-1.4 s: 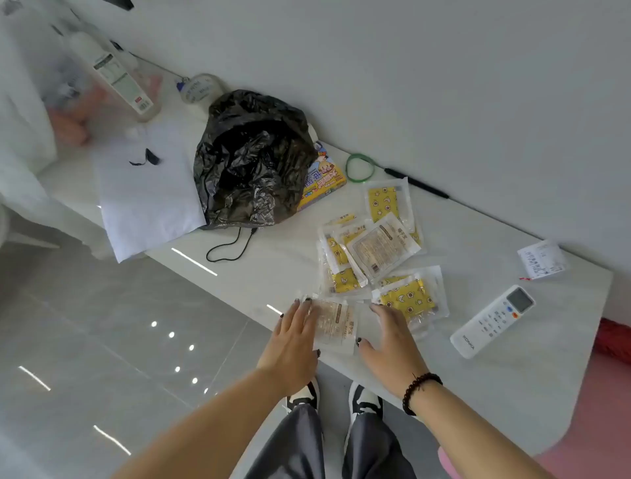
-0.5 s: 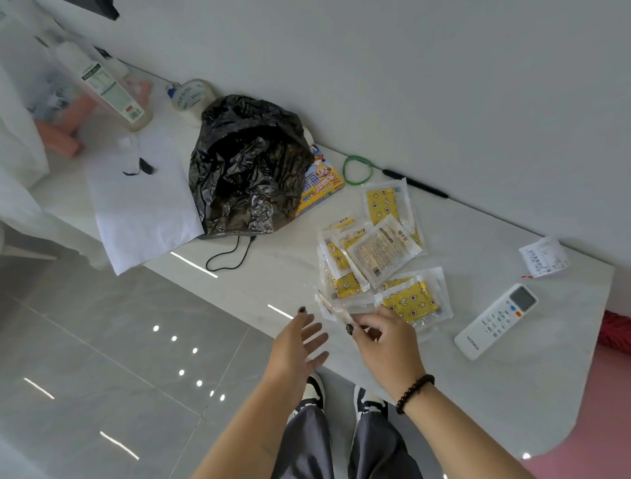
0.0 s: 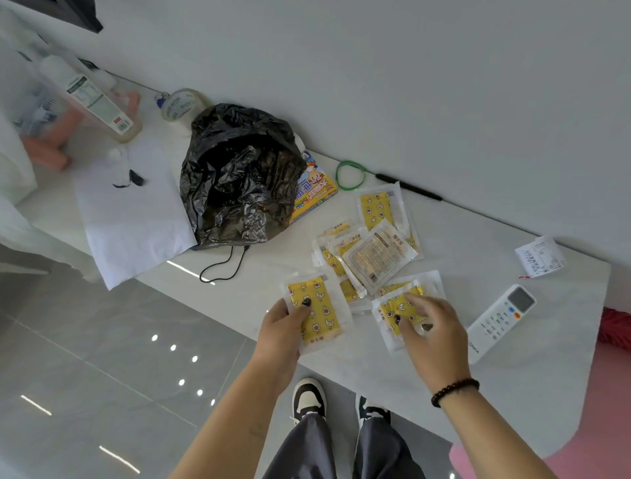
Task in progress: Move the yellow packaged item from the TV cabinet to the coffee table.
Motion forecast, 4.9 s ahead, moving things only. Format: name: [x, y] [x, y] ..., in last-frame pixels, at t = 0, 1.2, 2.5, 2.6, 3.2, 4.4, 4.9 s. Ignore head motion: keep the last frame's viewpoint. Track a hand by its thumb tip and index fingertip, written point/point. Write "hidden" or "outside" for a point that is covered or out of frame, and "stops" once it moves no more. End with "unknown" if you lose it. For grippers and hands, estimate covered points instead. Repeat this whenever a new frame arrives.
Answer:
bunch of yellow packets: [315, 308] [339, 309] [327, 298] [330, 294] [310, 288] [353, 302] [444, 443]
left hand: [305, 309]/[314, 299] [324, 296]/[324, 297] [314, 284]/[307, 268] [313, 284]/[310, 268] [305, 289]/[294, 279] [317, 304]/[303, 278] [373, 457]/[332, 365]
right hand: [399, 319]/[403, 294] [355, 303]/[369, 310] [367, 290]/[369, 284] [351, 303]/[354, 297] [386, 294]/[394, 278] [400, 299]/[389, 292] [516, 394]/[477, 361]

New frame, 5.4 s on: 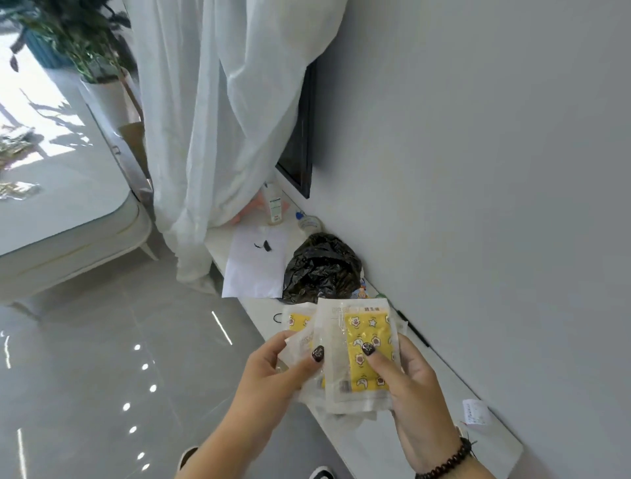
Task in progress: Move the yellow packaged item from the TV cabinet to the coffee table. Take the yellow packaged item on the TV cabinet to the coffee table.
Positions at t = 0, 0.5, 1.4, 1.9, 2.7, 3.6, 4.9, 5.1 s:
bunch of yellow packets: [345, 356] [129, 312] [1, 170] outside outside [18, 176] [12, 179] [12, 179]
left hand: [330, 359]/[322, 342] [67, 295]/[82, 284] outside outside outside outside outside outside
right hand: [366, 354]/[363, 335] [140, 303]/[138, 289] outside/[8, 140] outside outside [24, 164]/[28, 165] outside outside

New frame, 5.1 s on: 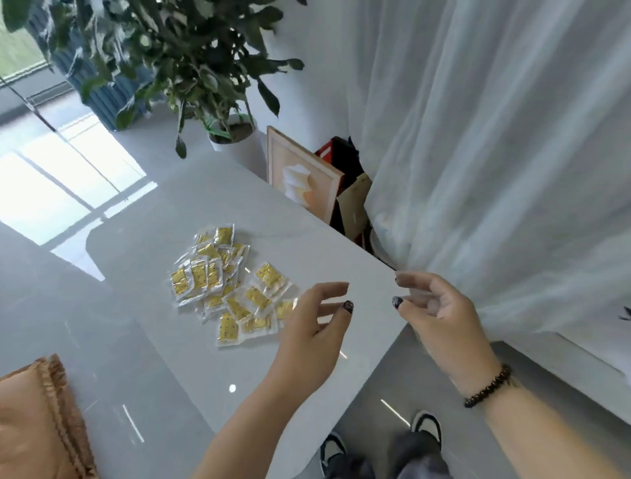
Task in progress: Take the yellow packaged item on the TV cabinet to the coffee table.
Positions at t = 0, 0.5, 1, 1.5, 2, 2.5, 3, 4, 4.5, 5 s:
left hand: [346, 305]/[353, 286] outside outside outside outside outside outside outside outside outside
right hand: [395, 302]/[394, 276] outside outside outside outside outside outside outside outside outside

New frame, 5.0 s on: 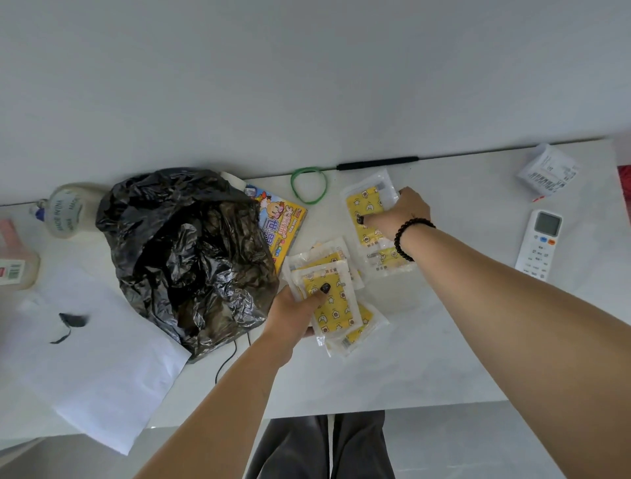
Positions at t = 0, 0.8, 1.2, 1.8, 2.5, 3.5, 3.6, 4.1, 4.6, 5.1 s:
bunch of yellow packets: [328, 296] [368, 300] [423, 444] hidden hidden hidden hidden hidden hidden hidden
left hand: [327, 291]/[323, 282] [332, 312]/[335, 285] [333, 437]/[351, 372] unknown
right hand: [359, 217]/[391, 202] [392, 272]/[405, 250] [474, 383]/[523, 317] unknown

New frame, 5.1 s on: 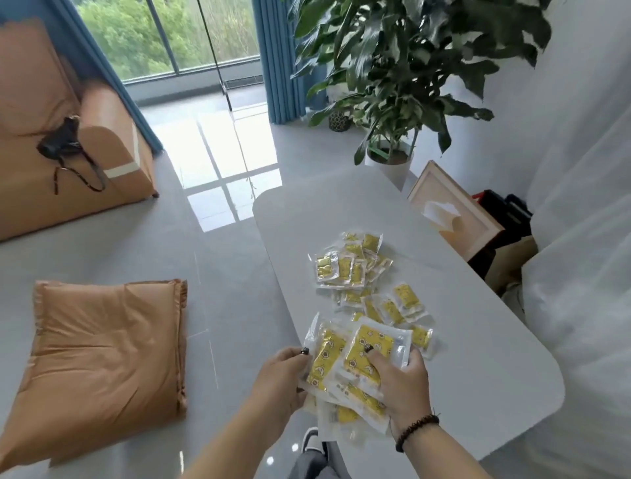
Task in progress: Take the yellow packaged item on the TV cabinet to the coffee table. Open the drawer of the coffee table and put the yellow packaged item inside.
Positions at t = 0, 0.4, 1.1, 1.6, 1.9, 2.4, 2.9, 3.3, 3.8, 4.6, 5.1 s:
bunch of yellow packets: [352, 373] [345, 287] [324, 244] [329, 249] [328, 259] [328, 267] [327, 271] stops
yellow packet with clear edges: hidden hidden hidden hidden hidden [325, 248] [320, 256] [324, 267] stops
left hand: [310, 363]/[316, 359] [314, 267]/[315, 269] [318, 223]/[316, 221] [317, 227]/[317, 227] [316, 236]/[318, 233] [318, 236]/[323, 231] [303, 264]/[316, 258] [310, 272]/[318, 268] [312, 277]/[321, 272] [293, 271]/[302, 265] [263, 281]/[274, 274]
right hand: [363, 348]/[381, 340] [361, 278]/[376, 280] [329, 246]/[347, 261] [338, 254]/[349, 275] [337, 267]/[343, 285] [340, 285]/[358, 295] [315, 290]/[330, 289] [318, 284]/[329, 281] [317, 284]/[328, 280] [299, 288]/[310, 284] [267, 297]/[275, 292]

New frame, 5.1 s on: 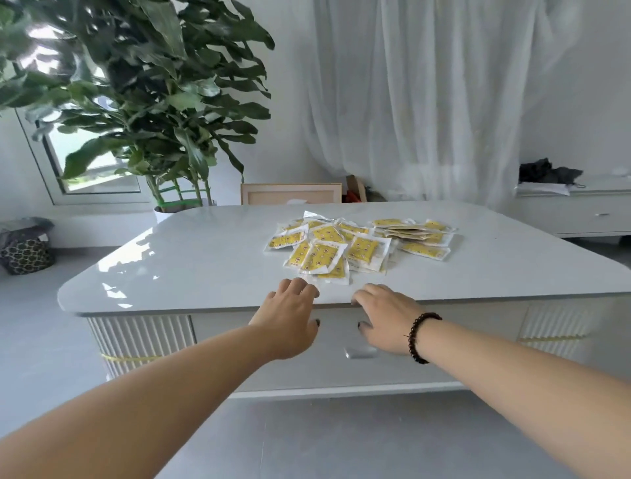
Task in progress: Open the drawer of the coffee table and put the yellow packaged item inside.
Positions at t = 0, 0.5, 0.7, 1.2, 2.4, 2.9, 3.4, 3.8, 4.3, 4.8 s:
white coffee table drawer: [360, 348] [359, 346] [359, 346] [371, 372] outside [338, 346] stops
yellow packet with clear edges: [321, 257] [321, 257] [321, 257] [321, 257] [321, 257] [321, 257] [321, 257] [325, 257] [291, 246] [311, 252]
small stack of yellow packets: [336, 271] [336, 271] [336, 271] [336, 271] [336, 271] [336, 271] [336, 271] [336, 271] [331, 262] [350, 245]
left hand: [320, 313]/[318, 287] [312, 348]/[315, 311] [303, 350]/[307, 313] [306, 339]/[302, 320] [300, 441]/[297, 412] [302, 334]/[295, 333] [320, 253]/[312, 245] [324, 259]/[305, 247] [279, 248]/[279, 251] [312, 267]/[302, 244]
right hand: [361, 318]/[354, 301] [354, 385]/[351, 358] [358, 375]/[353, 358] [352, 363]/[342, 361] [389, 430]/[378, 407] [363, 333]/[356, 332] [343, 254]/[361, 263] [343, 257]/[343, 254] [322, 267]/[347, 269] [349, 247]/[354, 242]

